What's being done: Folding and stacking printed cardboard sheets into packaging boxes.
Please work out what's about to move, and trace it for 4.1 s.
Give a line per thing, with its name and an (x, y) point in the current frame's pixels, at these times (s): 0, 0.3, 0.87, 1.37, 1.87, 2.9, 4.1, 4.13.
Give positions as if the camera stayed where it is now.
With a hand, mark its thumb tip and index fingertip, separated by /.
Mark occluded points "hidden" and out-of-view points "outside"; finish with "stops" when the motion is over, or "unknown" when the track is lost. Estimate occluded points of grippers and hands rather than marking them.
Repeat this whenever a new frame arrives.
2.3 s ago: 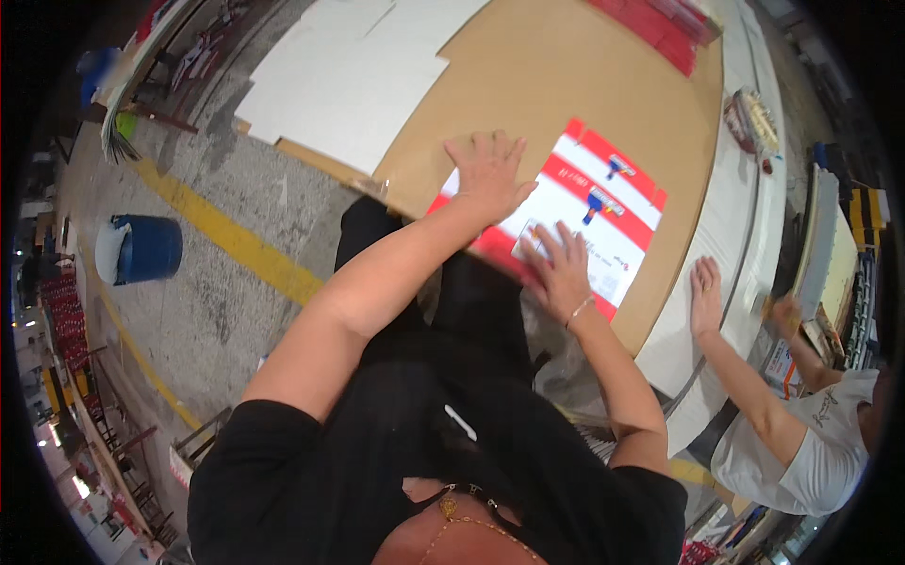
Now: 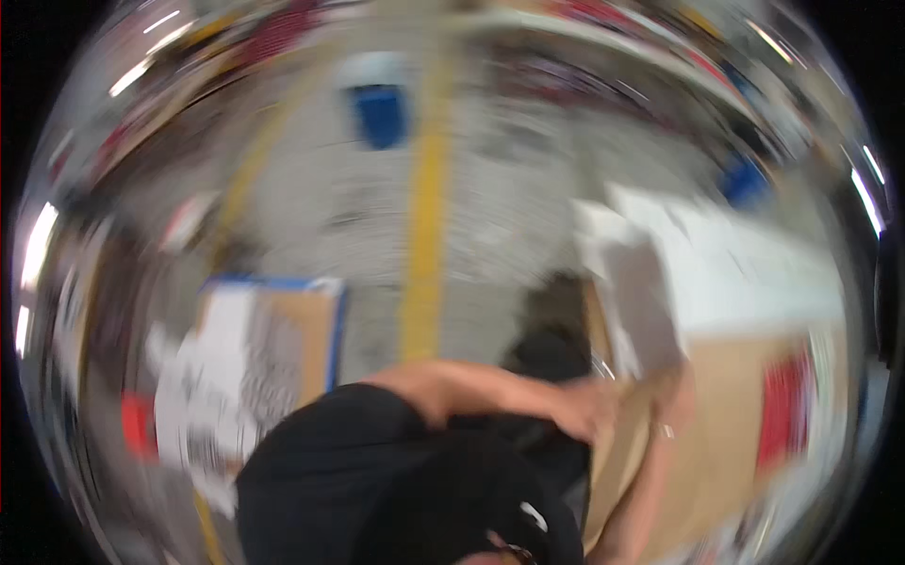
red and white printed cardboard box blank: (639, 299) (661, 422) (656, 506) (650, 492) (641, 487) (669, 441) (647, 503) (644, 504)
left hand: (606, 443)/(608, 433) (628, 367)/(635, 378) (584, 468)/(638, 467) (611, 467)/(619, 450) (615, 425)/(646, 428) (590, 496)/(610, 484) (611, 451)/(625, 440) (595, 449)/(616, 440)
right hand: (674, 383)/(688, 365) (626, 476)/(653, 458) (566, 512)/(584, 504) (605, 526)/(628, 538) (595, 489)/(604, 482) (610, 490)/(641, 475) (601, 501)/(623, 500) (600, 497)/(625, 495)

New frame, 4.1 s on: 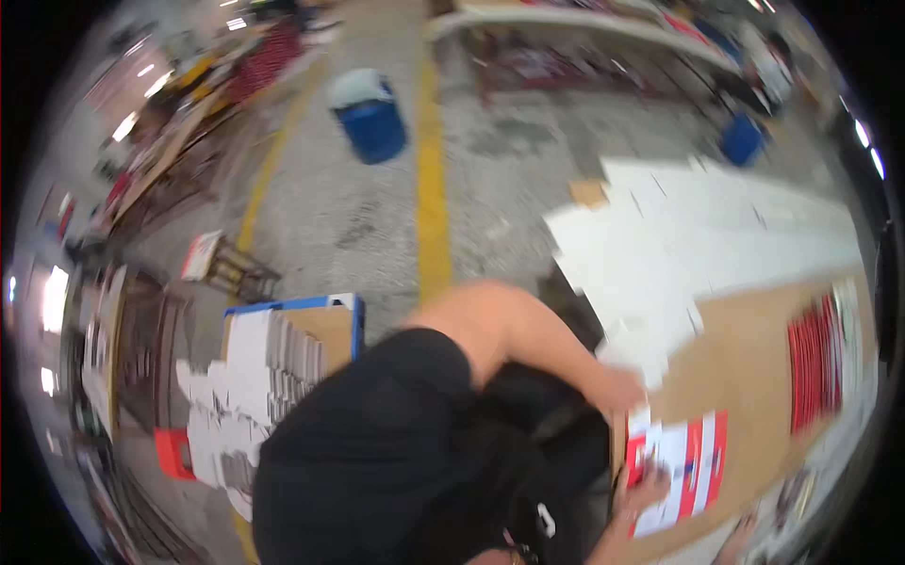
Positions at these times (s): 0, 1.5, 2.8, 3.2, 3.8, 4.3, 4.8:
red and white printed cardboard box blank: (673, 469) (674, 464) (793, 370) stops
red and white printed cardboard box blank: (633, 268) (633, 268) (633, 268) (628, 262) (656, 228) (664, 384) (675, 428)
left hand: (615, 417)/(636, 405) (629, 421)/(653, 416) (629, 423)/(660, 408) (631, 436)/(653, 421) (627, 435)/(652, 413) (640, 351)/(652, 350) (597, 449)/(623, 440)
right hand: (628, 467)/(653, 462) (612, 459)/(637, 439) (773, 346)/(789, 352) (600, 339)/(626, 288) (679, 321)/(684, 292) (627, 480)/(648, 445) (591, 474)/(627, 455)

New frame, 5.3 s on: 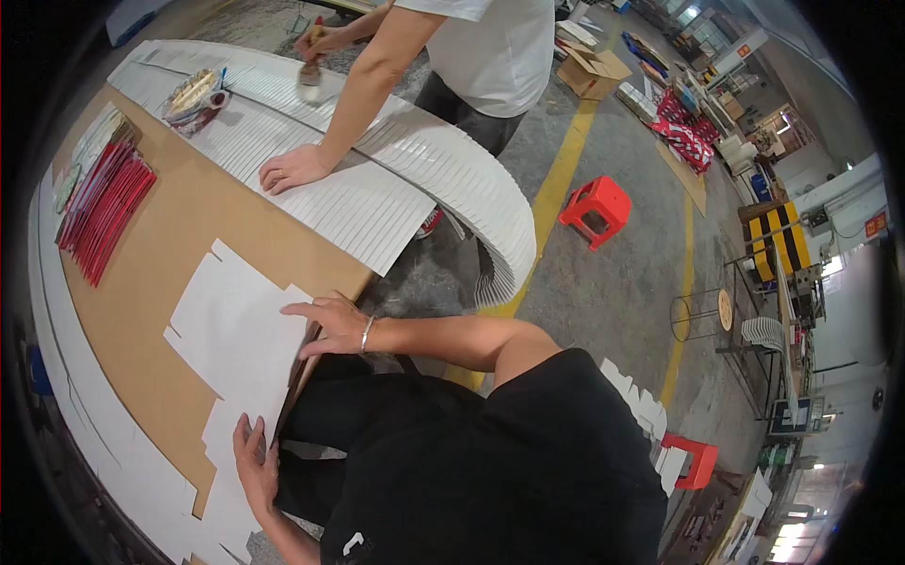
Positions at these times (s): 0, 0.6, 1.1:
left hand: (269, 445)/(257, 426) (271, 450)/(253, 418) (292, 449)/(262, 410)
right hand: (308, 364)/(288, 322) (284, 413)/(278, 405) (292, 421)/(289, 416)

